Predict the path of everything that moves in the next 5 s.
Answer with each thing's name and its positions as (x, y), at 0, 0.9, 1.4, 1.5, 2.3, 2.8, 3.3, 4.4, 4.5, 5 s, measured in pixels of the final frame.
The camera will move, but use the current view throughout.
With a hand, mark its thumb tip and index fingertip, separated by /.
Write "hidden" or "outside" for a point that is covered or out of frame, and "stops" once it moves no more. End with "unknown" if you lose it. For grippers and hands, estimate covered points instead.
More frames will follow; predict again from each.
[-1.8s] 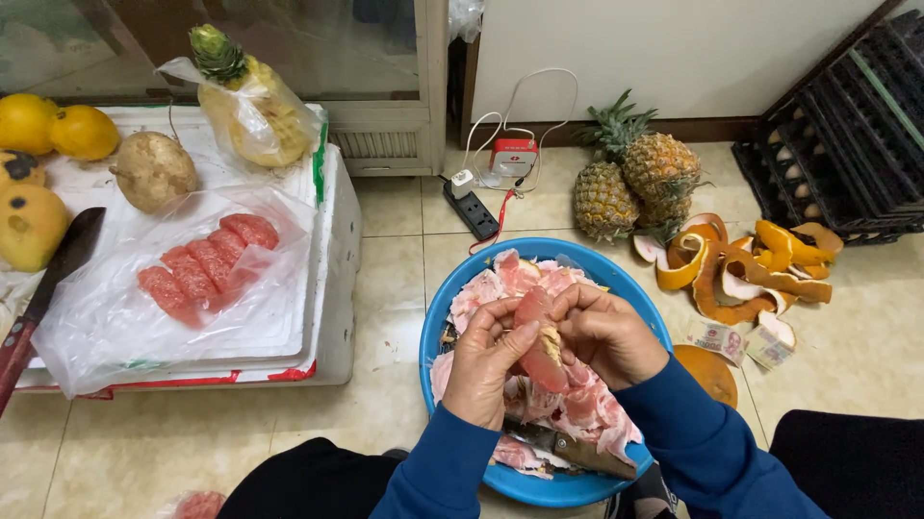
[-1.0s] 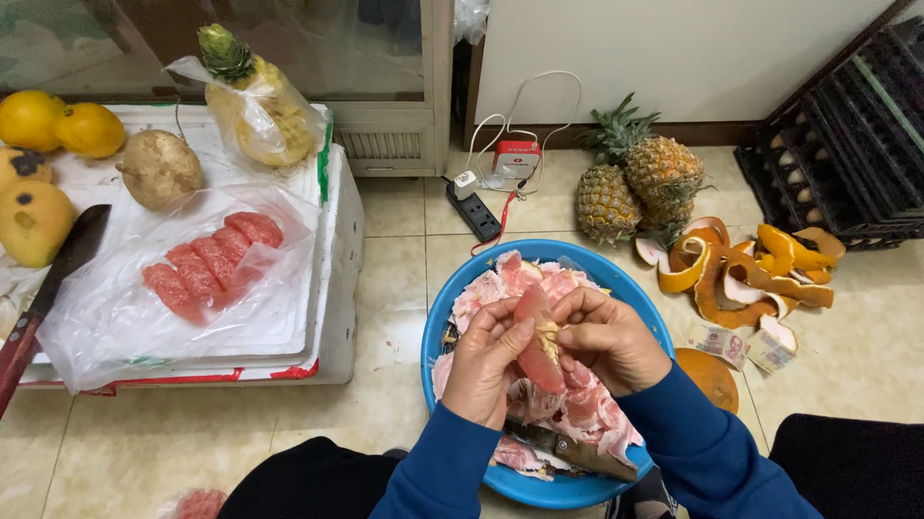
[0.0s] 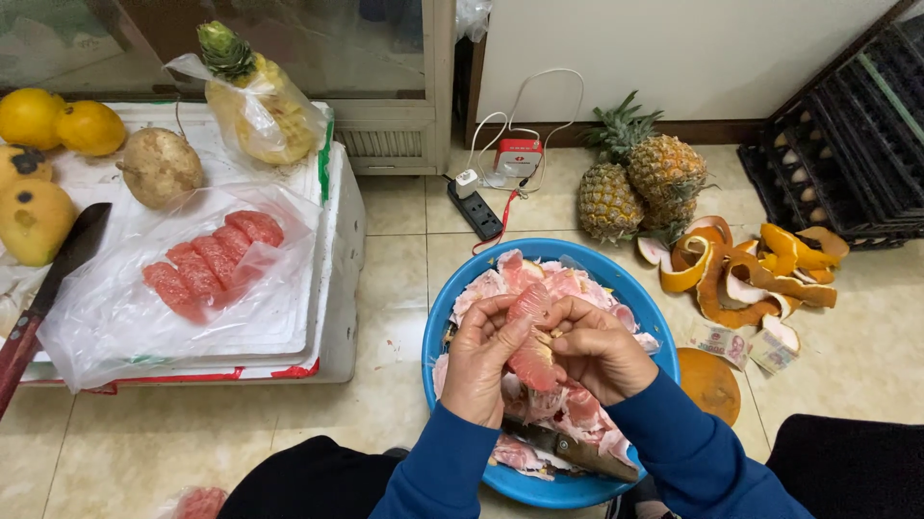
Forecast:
peeled pink pomelo segment: (530, 337) (526, 338) (526, 333) (525, 333) (469, 295) (490, 299) (501, 295) (507, 296) (503, 295) (464, 285)
left hand: (523, 326)/(516, 302) (520, 323)/(517, 299) (520, 321)/(512, 295) (522, 322)/(512, 296) (457, 287)/(443, 268) (478, 293)/(467, 270) (520, 312)/(478, 258) (520, 318)/(486, 262) (516, 315)/(481, 259) (484, 299)/(441, 251)
right hand: (561, 344)/(551, 324) (556, 356)/(551, 323) (557, 347)/(554, 324) (550, 351)/(549, 327) (531, 264)/(523, 254) (538, 281)/(541, 283) (535, 325)/(534, 318) (550, 329)/(546, 322) (557, 317)/(557, 312) (558, 292)/(550, 276)

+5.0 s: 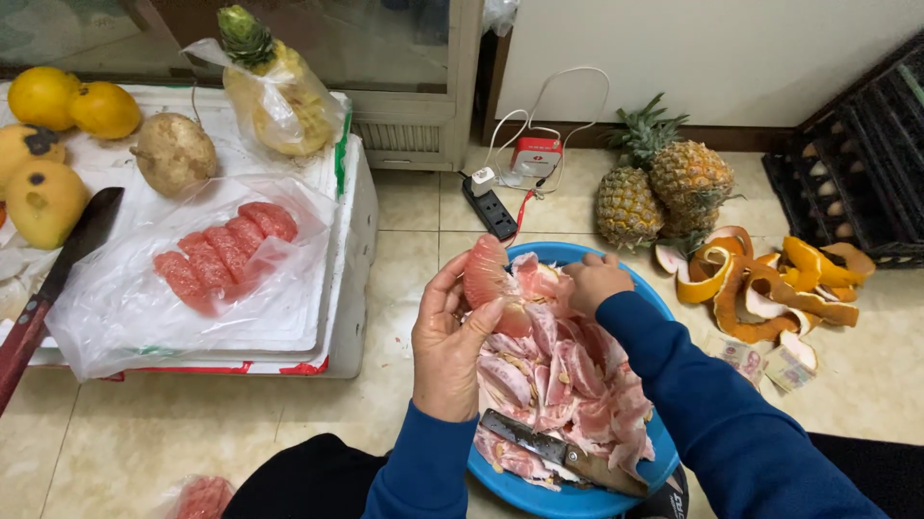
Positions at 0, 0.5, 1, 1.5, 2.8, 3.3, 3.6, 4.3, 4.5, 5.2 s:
peeled pink pomelo segment: (489, 285) (490, 285) (498, 287) (508, 291) (524, 307) (522, 309) (508, 304) (484, 318) (478, 328) (444, 333)
left hand: (510, 301)/(467, 249) (504, 301)/(468, 256) (517, 304)/(474, 258) (519, 306)/(482, 260) (516, 320)/(506, 286) (511, 313)/(510, 287) (497, 305)/(502, 282) (471, 295)/(500, 273) (454, 299)/(455, 259) (403, 301)/(434, 276)
right hand: (576, 291)/(568, 275) (552, 276)/(555, 275) (538, 311)/(538, 308) (543, 319)/(544, 315) (549, 329)/(549, 335) (554, 335)/(556, 340) (594, 317)/(592, 314) (569, 463)/(535, 431) (596, 493)/(548, 430) (556, 483)/(548, 396)

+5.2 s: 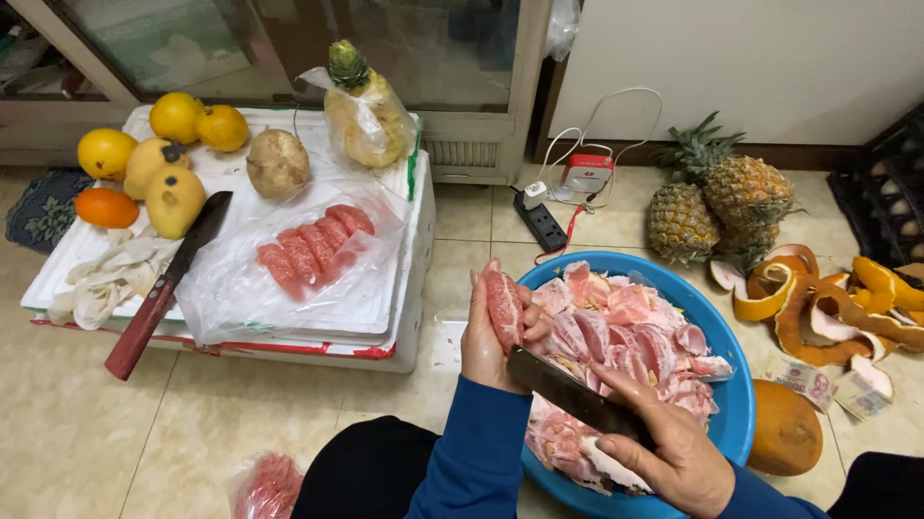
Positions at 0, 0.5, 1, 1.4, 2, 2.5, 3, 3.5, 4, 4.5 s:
peeled pink pomelo segment: (504, 308) (508, 311) (521, 312) (535, 314) (534, 317) (522, 307) (514, 306) (531, 304) (519, 312) (532, 305)
knife with brown wooden handle: (599, 412) (604, 405) (579, 379) (565, 364) (623, 371) (597, 387) (600, 400) (580, 369) (611, 405) (590, 372)
left hand: (470, 277)/(497, 259) (474, 282)/(507, 277) (493, 287)/(512, 282) (511, 295)/(522, 286) (506, 284)/(521, 257) (497, 287)/(512, 265) (480, 287)/(504, 262) (506, 297)/(526, 266) (488, 288)/(509, 257) (517, 303)/(520, 266)
right hand: (602, 448)/(596, 370) (600, 437)/(597, 365) (579, 416)/(568, 343) (574, 401)/(555, 342) (628, 409)/(614, 320) (592, 423)/(590, 342) (598, 434)/(583, 358) (575, 405)/(571, 331) (614, 443)/(600, 360) (582, 404)/(572, 331)

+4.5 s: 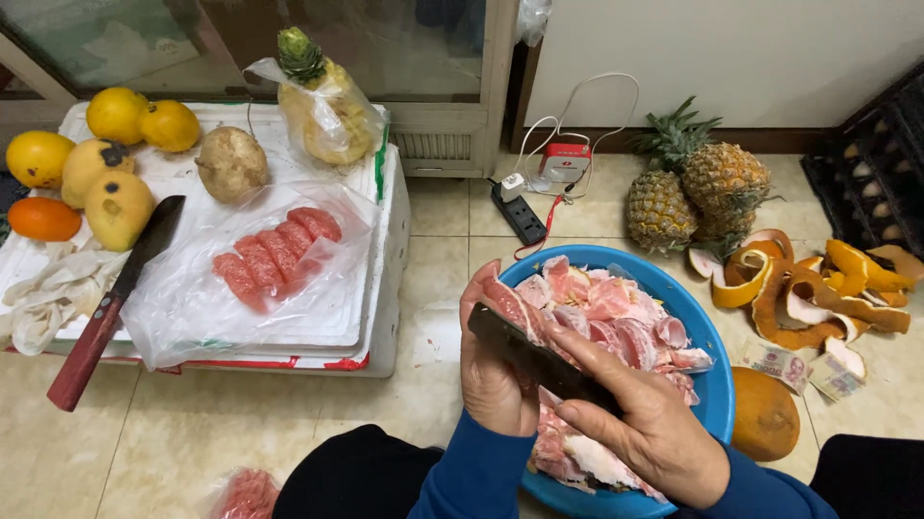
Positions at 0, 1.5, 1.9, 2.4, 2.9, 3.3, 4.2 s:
peeled pink pomelo segment: (510, 310) (517, 330) (525, 337) (548, 365) (553, 366) (560, 365) (555, 374)
knife with brown wooden handle: (572, 383) (601, 412) (596, 417) (601, 388) (607, 378) (641, 376) (633, 389)
left hand: (494, 310)/(497, 268) (490, 300)/(497, 263) (494, 307)/(496, 269) (526, 330)/(530, 290) (538, 329)/(551, 291) (553, 328)/(564, 309) (542, 328)/(568, 300)
right hand: (565, 415)/(552, 337) (601, 444)/(584, 353) (593, 448)/(581, 360) (584, 425)/(573, 336) (602, 416)/(582, 344) (650, 376)/(594, 343) (621, 422)/(595, 328)

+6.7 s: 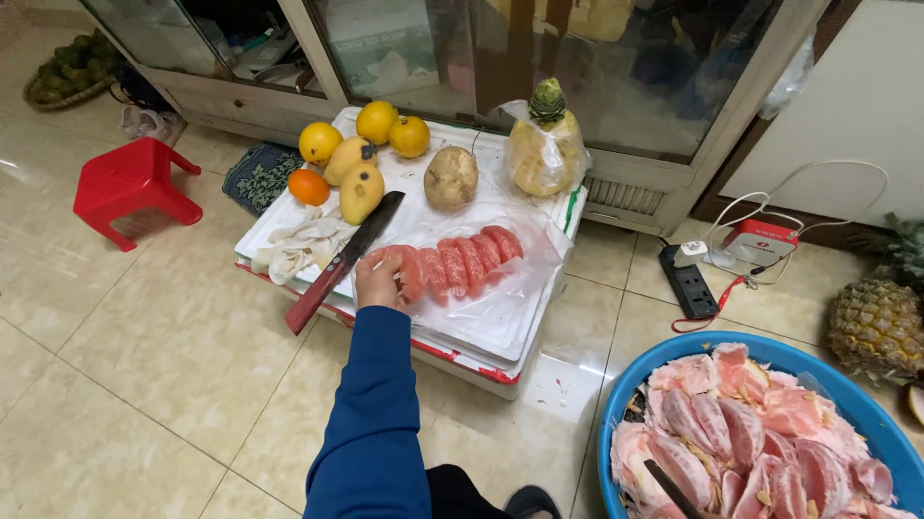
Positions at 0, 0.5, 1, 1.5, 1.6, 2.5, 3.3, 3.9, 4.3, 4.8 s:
peeled pink pomelo segment: (404, 270) (417, 276) (419, 276) (422, 279) (425, 271) stops
knife with brown wooden handle: hidden hidden outside (700, 513) (668, 456) (496, 318) (798, 470) outside outside outside
pomelo segment with pale membrane: hidden hidden hidden hidden hidden hidden hidden hidden (656, 370) (704, 384)
left hand: (394, 252)/(377, 250) (405, 263)/(400, 267) (422, 290)/(409, 261) (420, 299)/(404, 256) (414, 302)/(397, 254) (418, 317)/(413, 280) (605, 359)/(619, 328) (665, 389)/(647, 387) (676, 386)/(640, 371) (688, 376)/(690, 348)

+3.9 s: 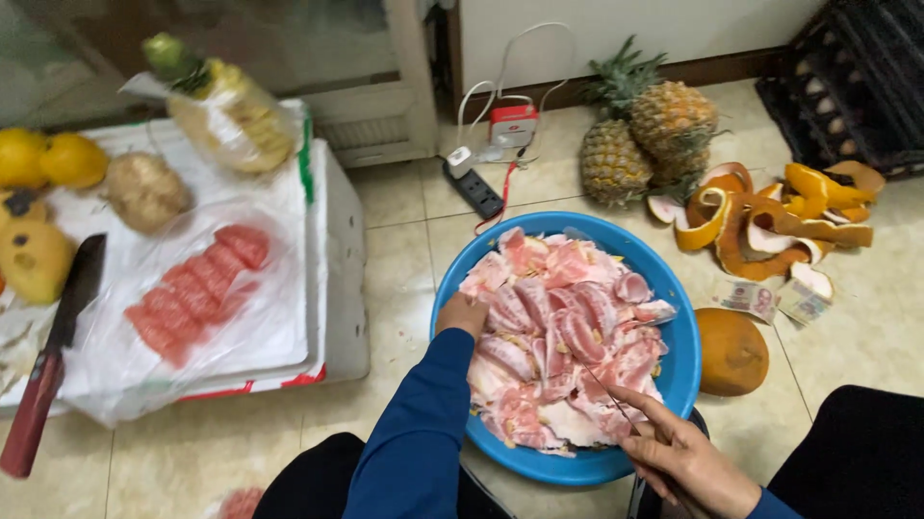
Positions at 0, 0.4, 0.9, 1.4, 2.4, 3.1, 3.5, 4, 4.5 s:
knife with brown wooden handle: (635, 430) (631, 423) (631, 401) (614, 447) (567, 423) (574, 370) (540, 407) (606, 458) (606, 458)
pomelo segment with pale membrane: hidden (470, 291) (473, 301) (484, 328) (492, 335) (485, 352) (488, 355) (526, 343) (546, 357)
left hand: (483, 303)/(473, 307) (489, 296)/(459, 297) (453, 303)/(452, 273) (446, 299)/(466, 284) (467, 314)/(478, 300) (438, 315)/(460, 302) (442, 313)/(464, 301) (479, 296)/(488, 286) (513, 314)/(521, 301)
right hand: (626, 443)/(610, 392) (622, 432)/(606, 382) (615, 416)/(593, 332) (610, 481)/(591, 377) (565, 468)/(544, 392) (564, 392)/(572, 314) (547, 406)/(533, 365) (555, 345)/(538, 311) (575, 324)/(563, 303)

